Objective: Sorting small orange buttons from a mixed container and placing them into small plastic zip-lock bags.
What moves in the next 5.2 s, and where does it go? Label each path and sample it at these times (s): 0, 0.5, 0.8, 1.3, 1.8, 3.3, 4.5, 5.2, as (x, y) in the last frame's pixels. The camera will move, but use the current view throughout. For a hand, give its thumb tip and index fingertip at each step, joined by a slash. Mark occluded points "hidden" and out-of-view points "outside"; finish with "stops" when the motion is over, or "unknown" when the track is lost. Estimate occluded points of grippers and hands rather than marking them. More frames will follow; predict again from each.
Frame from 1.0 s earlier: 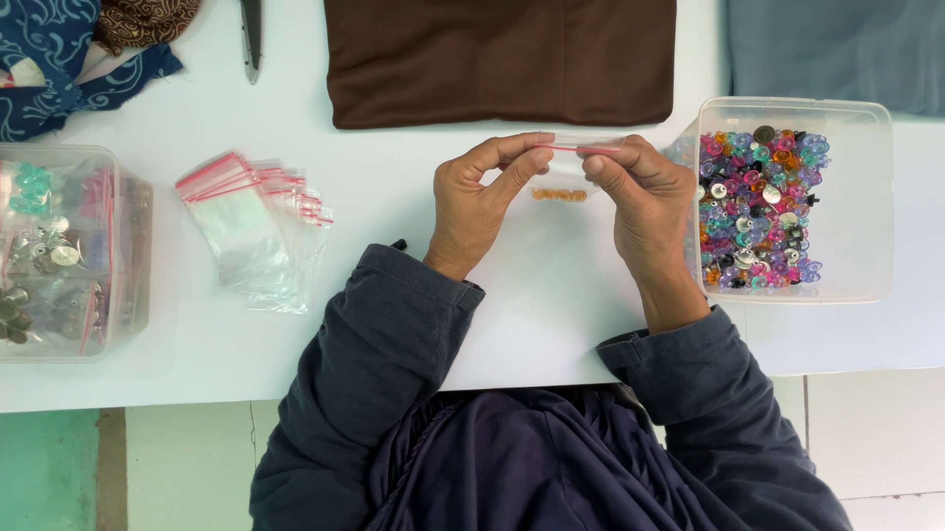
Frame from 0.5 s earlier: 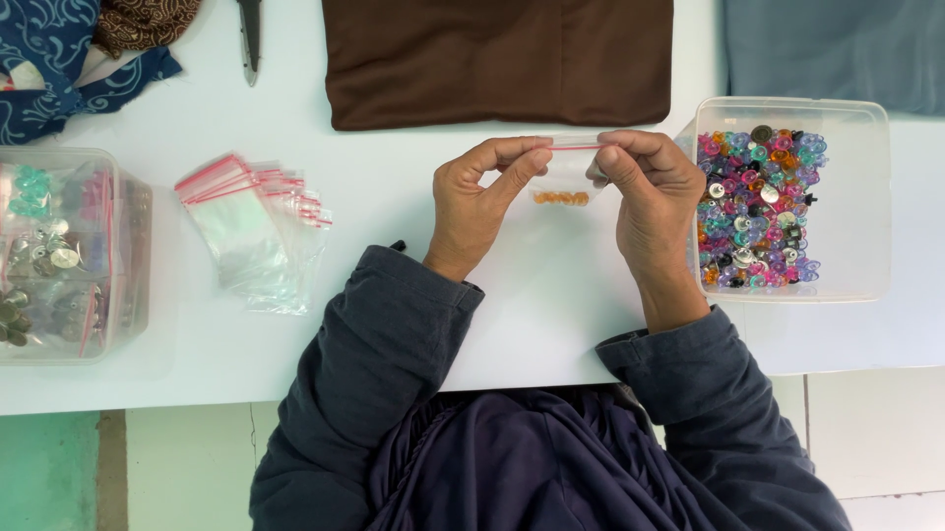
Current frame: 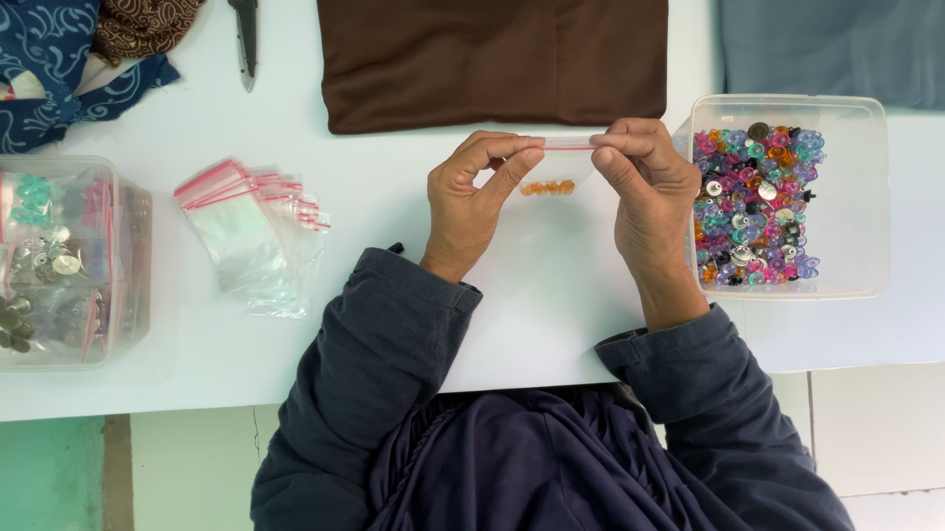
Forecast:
small zip-lock bag of orange buttons: (558, 167) (561, 165) (561, 164) (558, 170) (557, 171) (558, 184) (562, 180) (573, 184)
left hand: (533, 152)/(540, 143) (537, 155)/(544, 148) (539, 157)/(544, 152) (538, 162)/(540, 159) (532, 157)/(533, 159) (559, 172)/(563, 169) (554, 169)/(560, 165) (587, 199)/(583, 197)
right hand: (596, 145)/(598, 135) (601, 144)/(601, 140) (601, 148)/(603, 147) (596, 152)/(596, 156) (590, 156)/(590, 161) (567, 170)/(568, 164) (583, 162)/(567, 173) (589, 159)/(585, 160)

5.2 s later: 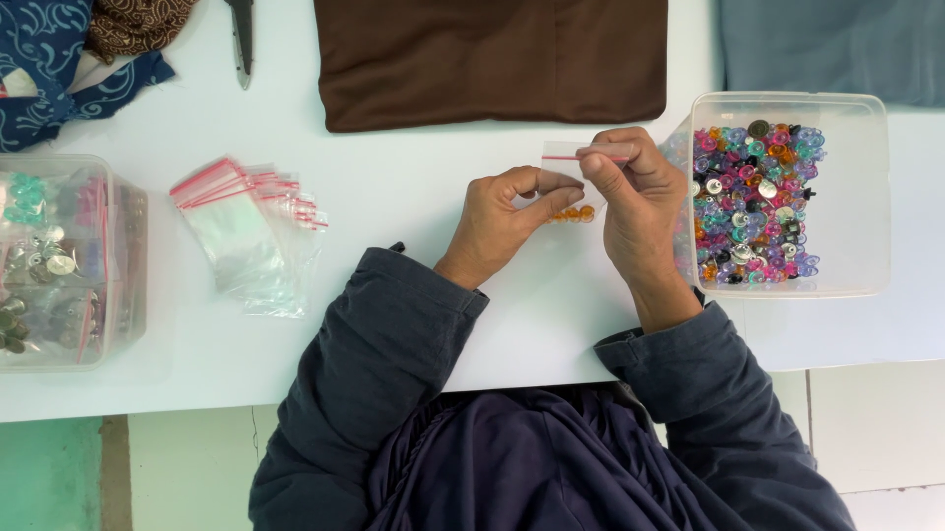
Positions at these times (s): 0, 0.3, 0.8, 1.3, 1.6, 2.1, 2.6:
small zip-lock bag of orange buttons: (570, 180) (588, 172) (555, 158) (544, 140) (547, 135) (568, 160) (426, 262)
left hand: (584, 195)/(580, 193) (586, 201)/(583, 199) (549, 159)/(555, 158) (538, 148)/(545, 142) (565, 171)/(556, 143) (565, 212)/(557, 153) (411, 320)/(407, 267)
right hand: (586, 154)/(582, 156) (611, 136)/(602, 139) (566, 156)/(563, 153) (562, 149)/(552, 165) (566, 149)/(557, 155) (598, 130)/(597, 132) (457, 211)/(458, 207)

